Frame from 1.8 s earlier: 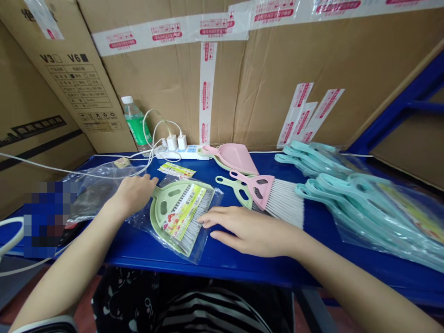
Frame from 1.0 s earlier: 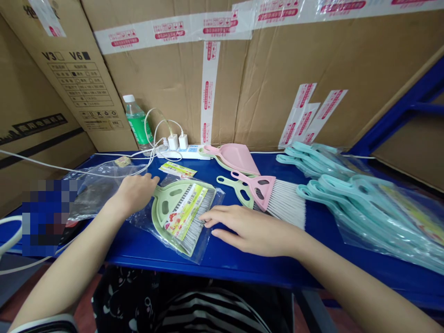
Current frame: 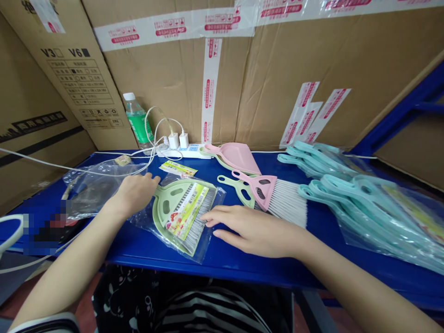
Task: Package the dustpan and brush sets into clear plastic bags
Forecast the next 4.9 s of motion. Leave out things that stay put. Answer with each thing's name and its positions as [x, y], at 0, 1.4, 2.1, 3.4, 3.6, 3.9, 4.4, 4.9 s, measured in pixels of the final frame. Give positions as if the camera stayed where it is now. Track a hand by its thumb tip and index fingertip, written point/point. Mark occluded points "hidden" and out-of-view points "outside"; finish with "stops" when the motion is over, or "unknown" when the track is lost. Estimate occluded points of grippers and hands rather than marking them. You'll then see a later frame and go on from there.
green dustpan and brush set in clear bag: [180, 211] [180, 211] [180, 211] [183, 211] [179, 207] [182, 208] [187, 207] [195, 201]
left hand: [145, 184]/[152, 186] [146, 185]/[152, 187] [145, 184]/[153, 186] [145, 183]/[154, 184] [143, 180]/[152, 182] [150, 176]/[155, 170] [167, 179]/[170, 178] [193, 216]/[189, 208]
right hand: [214, 234]/[199, 228] [216, 236]/[199, 228] [211, 226]/[198, 225] [206, 230]/[206, 198] [206, 231]/[208, 203] [214, 207]/[211, 198] [233, 208]/[214, 197] [232, 221]/[223, 218]

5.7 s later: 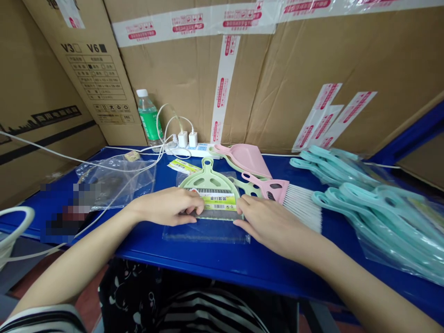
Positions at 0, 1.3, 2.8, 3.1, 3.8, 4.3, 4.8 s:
left hand: [196, 222]/[196, 221] [188, 213]/[187, 219] [191, 197]/[210, 204] [187, 198]/[209, 204] [178, 191]/[193, 202] [180, 195]/[180, 199] [184, 197]/[210, 201]
right hand: [239, 217]/[242, 220] [230, 215]/[232, 222] [230, 205]/[208, 198] [231, 207]/[213, 201] [248, 208]/[234, 211] [237, 202]/[239, 212] [222, 207]/[212, 206]

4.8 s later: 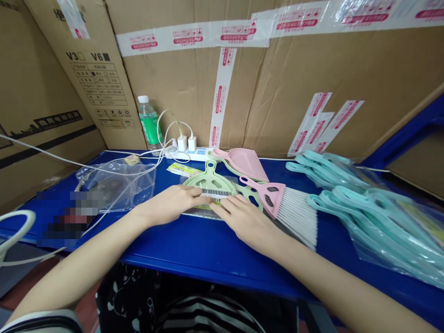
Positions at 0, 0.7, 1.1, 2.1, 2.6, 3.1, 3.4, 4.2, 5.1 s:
left hand: [184, 201]/[209, 204] [182, 203]/[206, 209] [180, 201]/[198, 209] [185, 202]/[212, 204] [187, 202]/[210, 205] [180, 201]/[199, 207] [179, 198]/[196, 207] [180, 200]/[177, 205] [180, 201]/[176, 205]
right hand: [221, 210]/[211, 209] [226, 213]/[214, 210] [233, 212]/[224, 214] [231, 207]/[226, 210] [230, 212]/[217, 211] [242, 207]/[226, 213] [249, 206]/[230, 213] [245, 207]/[230, 213] [245, 206]/[230, 213]

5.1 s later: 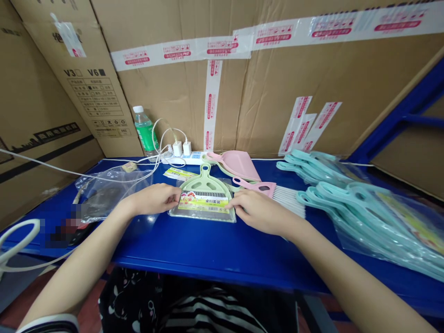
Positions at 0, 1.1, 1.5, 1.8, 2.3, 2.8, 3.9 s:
green dustpan and brush set in clear bag: [204, 196] [204, 195] [203, 196] [203, 196] [203, 196] [218, 189] [213, 193]
left hand: [177, 204]/[173, 208] [177, 204]/[172, 209] [177, 204]/[172, 209] [176, 204]/[173, 208] [175, 206]/[172, 208] [188, 222]/[197, 207] [221, 237]/[228, 233]
right hand: [237, 206]/[225, 213] [237, 206]/[224, 212] [236, 206]/[224, 212] [229, 205]/[227, 213] [232, 201]/[222, 195] [242, 175]/[240, 166] [231, 198]/[229, 187]

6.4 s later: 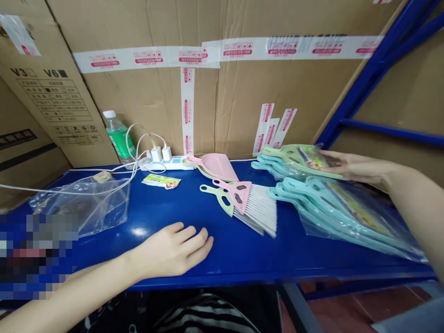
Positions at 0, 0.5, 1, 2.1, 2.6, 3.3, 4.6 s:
green dustpan and brush set in clear bag: hidden [305, 164] [297, 161] [287, 161] stops
left hand: [198, 244]/[210, 240] [198, 243]/[209, 240] [198, 243]/[208, 239] [197, 241]/[204, 238] [193, 234]/[195, 233] [178, 216]/[185, 217] [157, 199]/[165, 191]

